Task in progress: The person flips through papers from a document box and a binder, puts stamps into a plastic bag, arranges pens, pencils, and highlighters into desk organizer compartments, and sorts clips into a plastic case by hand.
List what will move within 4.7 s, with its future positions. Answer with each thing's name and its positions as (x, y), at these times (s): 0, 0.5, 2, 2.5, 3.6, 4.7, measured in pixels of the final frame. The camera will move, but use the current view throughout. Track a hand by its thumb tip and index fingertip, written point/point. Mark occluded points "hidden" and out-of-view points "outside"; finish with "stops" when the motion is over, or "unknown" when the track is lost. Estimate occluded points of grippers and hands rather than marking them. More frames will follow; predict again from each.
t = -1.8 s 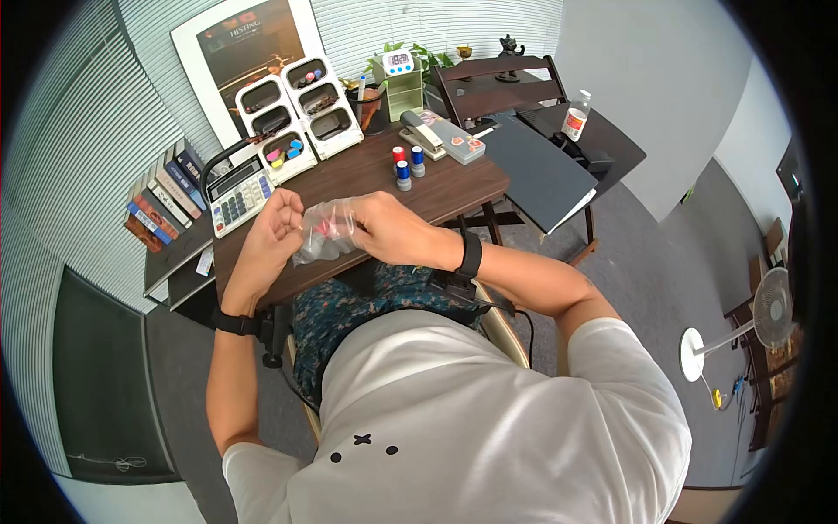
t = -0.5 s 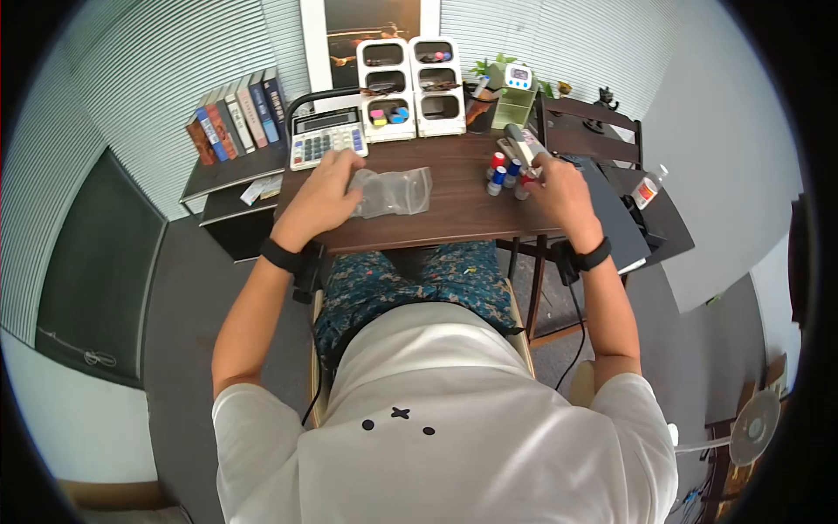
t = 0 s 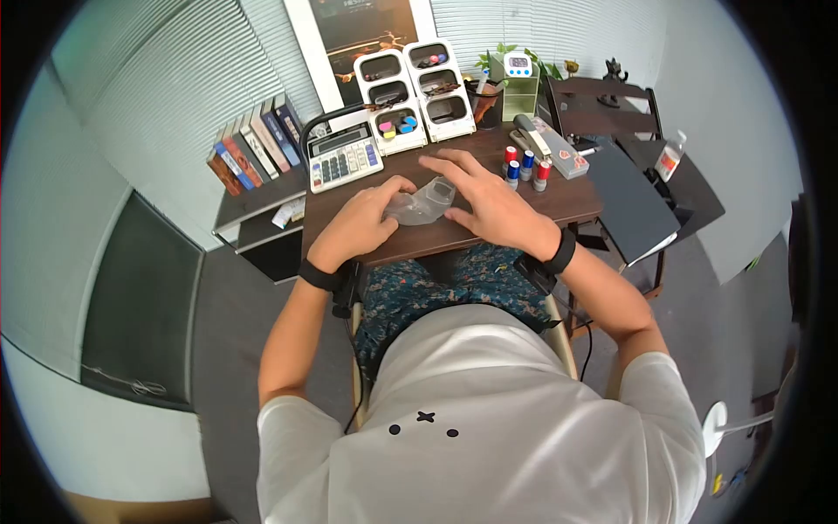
clear plastic zip bag: (419, 203) (433, 159) (423, 172) (416, 201) (427, 218) (432, 170)
blue and gray stamp: (512, 174) (512, 174) (512, 174) hidden (449, 186) (448, 170)
left hand: (393, 221)/(411, 191) (381, 153)/(392, 158) (398, 172)/(388, 160) (383, 189)/(375, 180) (441, 202)/(434, 197) (434, 181)/(443, 161)
right hand: (453, 204)/(434, 158) (468, 148)/(475, 156) (460, 157)/(464, 161) (511, 171)/(509, 166) (455, 192)/(455, 177) (458, 177)/(459, 157)

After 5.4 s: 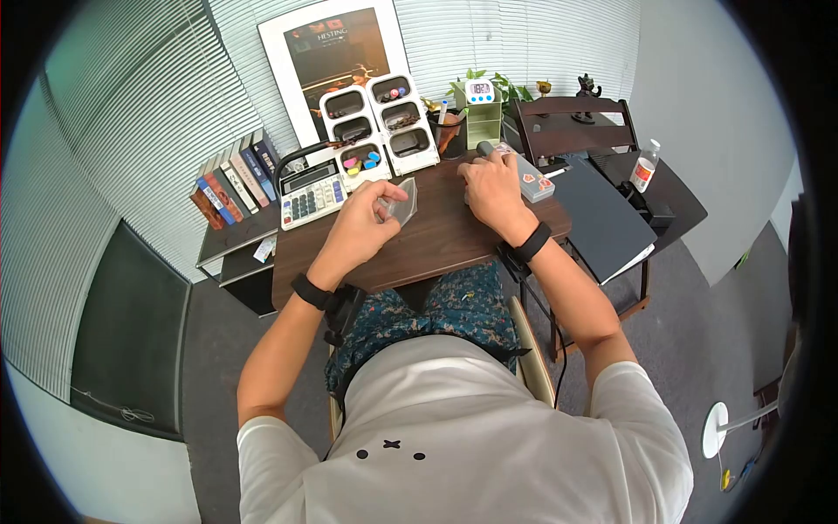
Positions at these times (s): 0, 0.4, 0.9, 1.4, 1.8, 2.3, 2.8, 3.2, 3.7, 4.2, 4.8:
clear plastic zip bag: (399, 202) (394, 203) (393, 208) (397, 201) (401, 204) (400, 204) (401, 207) (402, 201) (409, 205) (404, 214) (402, 223)
red and gray stamp: (504, 200) (504, 200) (504, 200) (504, 200) (504, 200) (504, 200) (504, 200) (485, 194) (450, 184) (414, 201) (412, 205)
red and gray stamp: (440, 186) (416, 185) (404, 210) hidden hidden hidden hidden hidden hidden hidden hidden
blue and gray stamp: (489, 192) (489, 192) (489, 192) (477, 185) (466, 178) (449, 169) (402, 213) (402, 214) (408, 219) hidden hidden
left hand: (391, 224)/(403, 200) (389, 222)/(399, 190) (397, 224)/(402, 194) (390, 220)/(404, 187) (389, 225)/(406, 192) (393, 225)/(407, 191) (397, 224)/(407, 190) (392, 220)/(409, 185) (401, 226)/(415, 191) (404, 224)/(415, 189) (405, 202)/(415, 168)
right hand: (472, 181)/(468, 176) (425, 184)/(422, 171) (414, 212)/(413, 201) (472, 180)/(468, 173) (480, 179)/(477, 169) (446, 179)/(454, 166) (419, 206)/(410, 189) (481, 198)/(482, 179) (445, 201)/(445, 186) (419, 206)/(415, 188) (430, 208)/(426, 199)

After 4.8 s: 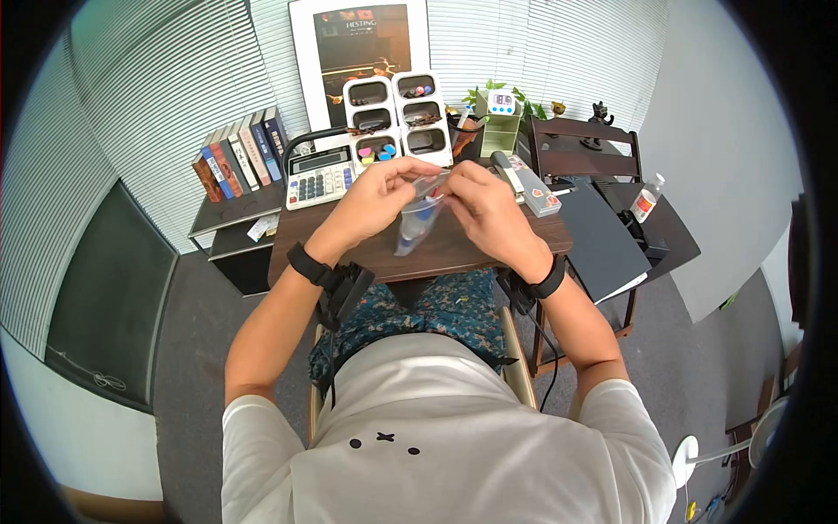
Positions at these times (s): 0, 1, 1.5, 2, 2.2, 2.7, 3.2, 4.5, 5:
clear plastic zip bag: (419, 216) (430, 208) (423, 218) (436, 226) (444, 226) (457, 225) (452, 218) (427, 162) (436, 162)
red and gray stamp: (431, 200) (445, 208) (442, 233) (457, 229) (459, 228) hidden hidden (438, 179) (445, 185)
red and gray stamp: hidden (422, 228) (418, 236) (434, 245) (438, 242) (446, 243) (441, 238) (421, 181) (428, 182)
blue and gray stamp: (406, 244) (406, 224) (401, 233) (419, 247) (425, 246) (435, 248) (428, 239) (408, 175) (416, 180)
blue and gray stamp: hidden (429, 197) (424, 214) (433, 222) (440, 221) (451, 222) (446, 220) (429, 190) (433, 193)
gray plastic case with stickers: (534, 187) (534, 187) (534, 187) (534, 187) (534, 187) (534, 187) (534, 187) (534, 187) (521, 171)
left hand: (425, 197)/(438, 165) (414, 172)/(426, 176) (404, 185)/(412, 189) (422, 192)/(426, 189) (431, 194)/(428, 193) (411, 194)/(410, 190) (385, 195)/(388, 189) (408, 206)/(421, 195) (419, 210)/(419, 198)
right hand: (448, 205)/(446, 196) (456, 184)/(463, 180) (450, 191)/(459, 191) (454, 196)/(456, 182) (454, 195)/(456, 176) (464, 187)/(469, 176) (466, 193)/(470, 189) (468, 198)/(446, 178) (514, 192)/(518, 164)

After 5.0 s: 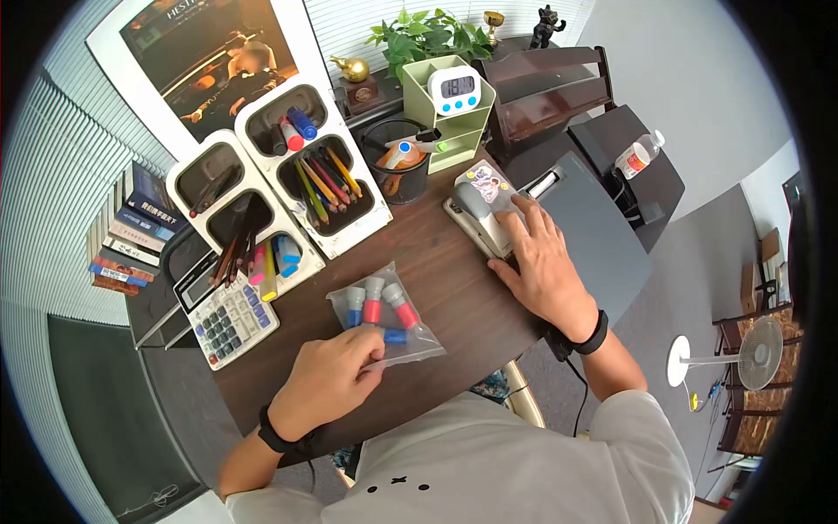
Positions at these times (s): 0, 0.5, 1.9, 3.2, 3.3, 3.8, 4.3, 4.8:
clear plastic zip bag: (384, 317) (336, 296) (484, 202) (478, 211) stops
red and gray stamp: (402, 308) hidden (507, 215) hidden hidden (507, 224) stops
red and gray stamp: (373, 304) hidden (481, 219) hidden hidden (482, 223) stops
blue and gray stamp: (390, 337) (346, 290) (487, 192) stops
gray stapler: (479, 219) (446, 276) (413, 296) (359, 323) stops
gray plastic case with stickers: (500, 200) (475, 257) (437, 259) stops
bunch of colored pencils: (326, 181) (326, 181) (326, 181) (308, 177) (314, 189) (357, 305) (335, 328) (328, 365)
left hand: (380, 368)/(375, 357) (326, 318)/(318, 318) (413, 326)/(426, 301) (338, 308)/(338, 288) (329, 306)/(309, 274) (362, 327)/(344, 310) (344, 338)/(331, 328) (348, 350)/(339, 330)
right hand: (501, 259)/(504, 216) (475, 325)/(477, 276) (486, 279)/(493, 241) (357, 216)/(326, 189) (381, 237)/(340, 202) (351, 325)/(329, 286) (310, 337)/(277, 276) (308, 381)/(292, 364)

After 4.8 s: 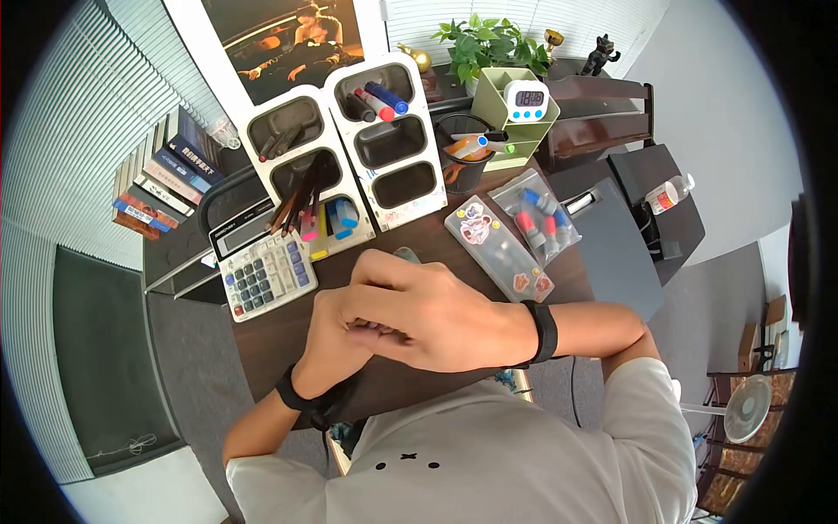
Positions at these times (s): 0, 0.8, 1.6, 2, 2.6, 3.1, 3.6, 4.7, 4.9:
bunch of colored pencils: (376, 327) (390, 253) (361, 244) (374, 261) (342, 248) (380, 282) (363, 261) (354, 256) (369, 270)
left hand: (391, 319)/(387, 298) (396, 274)/(414, 285) (364, 258)/(388, 267) (374, 275)/(396, 279) (352, 257)/(384, 264) (389, 293)/(406, 292) (378, 273)/(399, 281) (359, 261)/(389, 283) (384, 287)/(399, 292)
right hand: (361, 337)/(353, 317) (391, 255)/(381, 234) (407, 182)/(393, 163) (382, 259)/(373, 220) (448, 154)/(441, 136) (389, 279)/(381, 263) (453, 141)/(443, 124) (433, 161)/(422, 139) (402, 231)/(384, 190)

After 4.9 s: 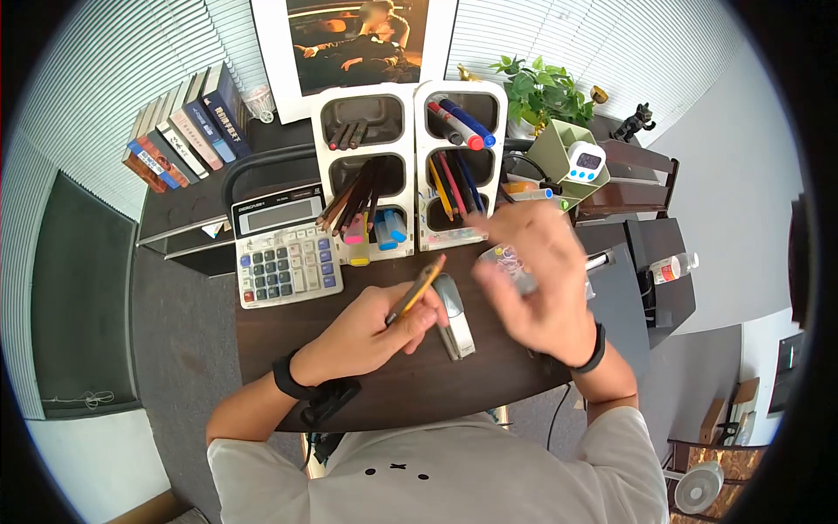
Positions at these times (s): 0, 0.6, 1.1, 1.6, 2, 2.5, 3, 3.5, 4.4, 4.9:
gray stapler: (452, 317) (452, 317) (452, 317) (452, 317) (442, 306) (454, 327) (460, 337) stops
bunch of colored pencils: (415, 291) (566, 238) (462, 185) stops
blue marker: (467, 122) (467, 122) (467, 122) (467, 122) (467, 122) (456, 108) (513, 129) (444, 332) (440, 123) (440, 123)
red and white marker: (456, 126) (456, 126) (456, 126) (456, 126) (456, 126) (443, 109) (502, 130) (438, 299) (444, 293) (498, 119)
black marker: (445, 130) (445, 130) (445, 130) (445, 130) (445, 130) (436, 114) (510, 152) (417, 306) (418, 313) (410, 302)
left hand: (439, 314)/(443, 320) (439, 313)/(447, 319) (441, 316)/(446, 324) (431, 319)/(432, 304) (424, 318)/(431, 270) (429, 329)/(436, 286) (422, 315)/(424, 269) (448, 332)/(470, 338) (444, 334)/(458, 338) (441, 319)/(454, 325)
right hand: (475, 266)/(474, 223) (597, 239)/(594, 220) (491, 198)/(484, 174) (514, 216)/(486, 177) (457, 337)/(459, 291) (472, 151)/(459, 133) (556, 202)/(546, 164) (452, 314)/(443, 257) (449, 301)/(441, 260) (522, 135)/(515, 122)

